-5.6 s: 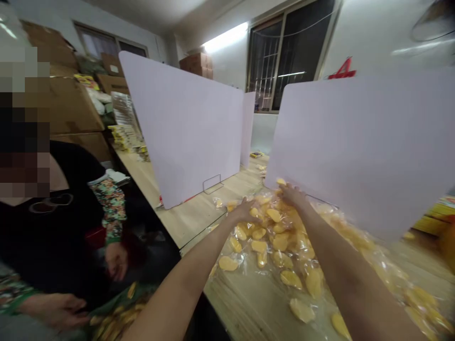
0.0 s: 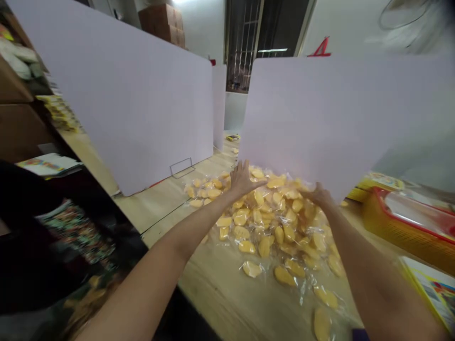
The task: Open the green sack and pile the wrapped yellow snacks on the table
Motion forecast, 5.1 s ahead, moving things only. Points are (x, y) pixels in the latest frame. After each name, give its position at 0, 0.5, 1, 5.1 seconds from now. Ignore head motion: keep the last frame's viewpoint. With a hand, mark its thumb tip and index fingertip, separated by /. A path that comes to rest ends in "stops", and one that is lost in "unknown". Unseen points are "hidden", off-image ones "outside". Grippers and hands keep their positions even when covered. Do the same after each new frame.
pile of wrapped yellow snacks: (274, 220) (276, 211) (283, 209) hidden
left hand: (263, 182)/(247, 160) (207, 278)/(203, 257) outside outside
right hand: (300, 189)/(315, 185) (232, 234)/(235, 215) (221, 249)/(222, 232) outside/(117, 338)

